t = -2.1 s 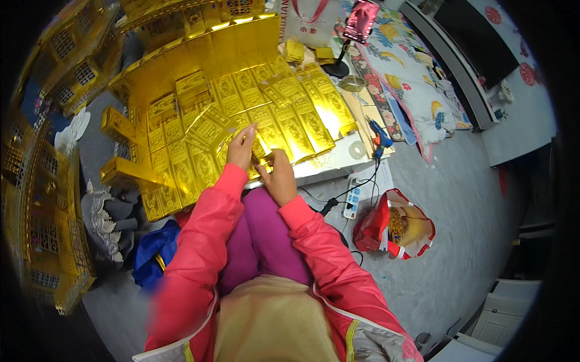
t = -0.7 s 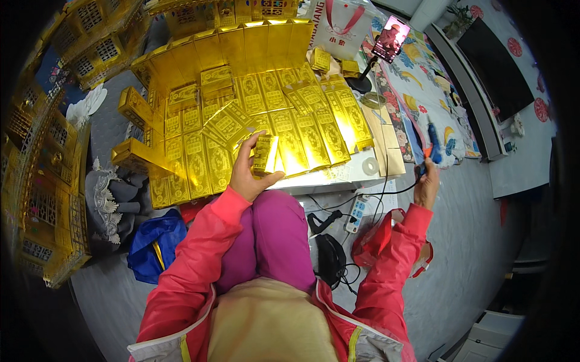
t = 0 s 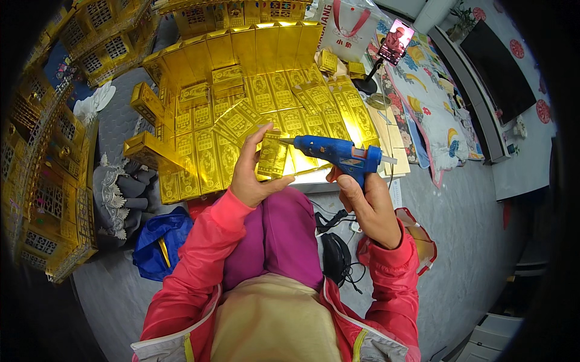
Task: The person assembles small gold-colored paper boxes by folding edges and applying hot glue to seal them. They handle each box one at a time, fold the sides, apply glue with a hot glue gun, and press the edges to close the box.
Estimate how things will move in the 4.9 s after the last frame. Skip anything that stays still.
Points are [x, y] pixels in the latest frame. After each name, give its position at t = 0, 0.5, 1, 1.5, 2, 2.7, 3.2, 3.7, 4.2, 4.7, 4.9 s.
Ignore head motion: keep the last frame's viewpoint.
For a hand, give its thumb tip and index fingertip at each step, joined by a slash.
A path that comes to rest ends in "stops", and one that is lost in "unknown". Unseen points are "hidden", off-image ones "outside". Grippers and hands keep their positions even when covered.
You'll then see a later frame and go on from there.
small gold paper box: [273, 156] [273, 154] [273, 151] [274, 148] [276, 144] [280, 141] [275, 143] [274, 143] [273, 146] stops
blue hot glue gun: [340, 154] [337, 149] [332, 156] [326, 170] [322, 175] [414, 150] [401, 154] stops
left hand: [293, 180]/[270, 125] [292, 178]/[270, 124] [293, 175]/[269, 122] [292, 171]/[269, 120] [292, 170]/[268, 121] [290, 158]/[271, 127] [272, 157]/[267, 135] [273, 158]/[272, 135] [276, 159]/[275, 137] [271, 144]/[270, 133] [272, 142]/[272, 135]
right hand: [341, 179]/[335, 175] [336, 177]/[339, 168] [334, 183]/[340, 162] [329, 199]/[333, 171] [329, 203]/[332, 174] [405, 154]/[399, 154] [397, 157]/[398, 167] [281, 153]/[283, 134] [274, 163]/[278, 140] [269, 166]/[278, 141] [269, 167]/[279, 142]

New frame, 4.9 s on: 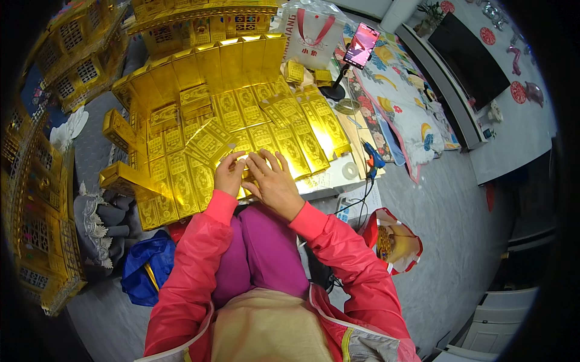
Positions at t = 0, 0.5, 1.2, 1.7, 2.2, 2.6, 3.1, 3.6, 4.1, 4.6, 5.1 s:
small gold paper box: [245, 166] [251, 163] [249, 163] [249, 164] [250, 163] [250, 162] [251, 162] [251, 162] [249, 163] [245, 166] [200, 169]
left hand: [243, 160]/[243, 152] [244, 160]/[245, 153] [239, 161]/[243, 153] [240, 156]/[245, 154] [239, 154]/[245, 153] [242, 159]/[244, 153] [242, 155]/[245, 155] [245, 163]/[243, 154] [234, 160]/[238, 152] [230, 160]/[232, 158] [186, 169]/[193, 166]
right hand: [243, 185]/[250, 160] [270, 165]/[278, 148] [260, 153]/[261, 149] [256, 155]/[255, 150] [260, 152]/[257, 148] [259, 151]/[257, 150] [256, 152]/[256, 149] [256, 159]/[259, 151] [264, 157]/[260, 150] [257, 161]/[254, 162] [219, 156]/[236, 129]

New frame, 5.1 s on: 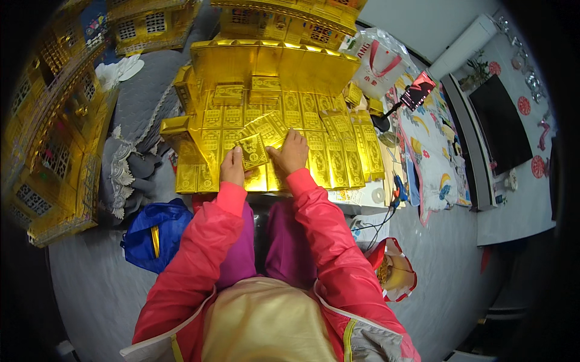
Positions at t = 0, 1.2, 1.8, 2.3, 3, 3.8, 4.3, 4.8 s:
small gold paper box: [252, 152] [237, 141] stops
flat gold paper box blank: [271, 129] [293, 143] [287, 164] [289, 173] [290, 171] [307, 179] [305, 186] [316, 161]
left hand: [236, 148]/[242, 148] [234, 146]/[224, 139] [265, 157]/[276, 153] [270, 164]/[276, 162] [273, 160]/[274, 156] [297, 203]/[307, 198] [292, 206]/[293, 199] [267, 177]/[269, 171]
right hand: [268, 147]/[292, 128] [309, 157]/[307, 158] [305, 181]/[302, 184] [307, 189]/[305, 196] [360, 195]/[355, 196] [321, 176]/[317, 170] [323, 182]/[319, 177] [340, 166]/[339, 158]

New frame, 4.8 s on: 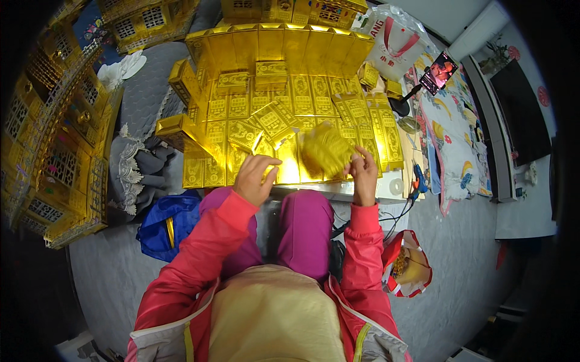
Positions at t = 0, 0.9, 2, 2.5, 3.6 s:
flat gold paper box blank: [327, 151] [343, 97] [343, 97] [343, 97] hidden
stack of flat gold paper blanks: [275, 122] [310, 112] [328, 114] stops
small gold paper box: [271, 71] [271, 71] [266, 70] [259, 78] [298, 162]
left hand: [274, 170]/[277, 163] [255, 147]/[250, 125] [260, 151]/[245, 127] [255, 150]/[242, 125] [306, 179]/[295, 145]
right hand: [355, 155]/[354, 147] [298, 128]/[310, 113] [260, 81]/[279, 64] [263, 91]/[276, 73] [395, 140]/[395, 141]

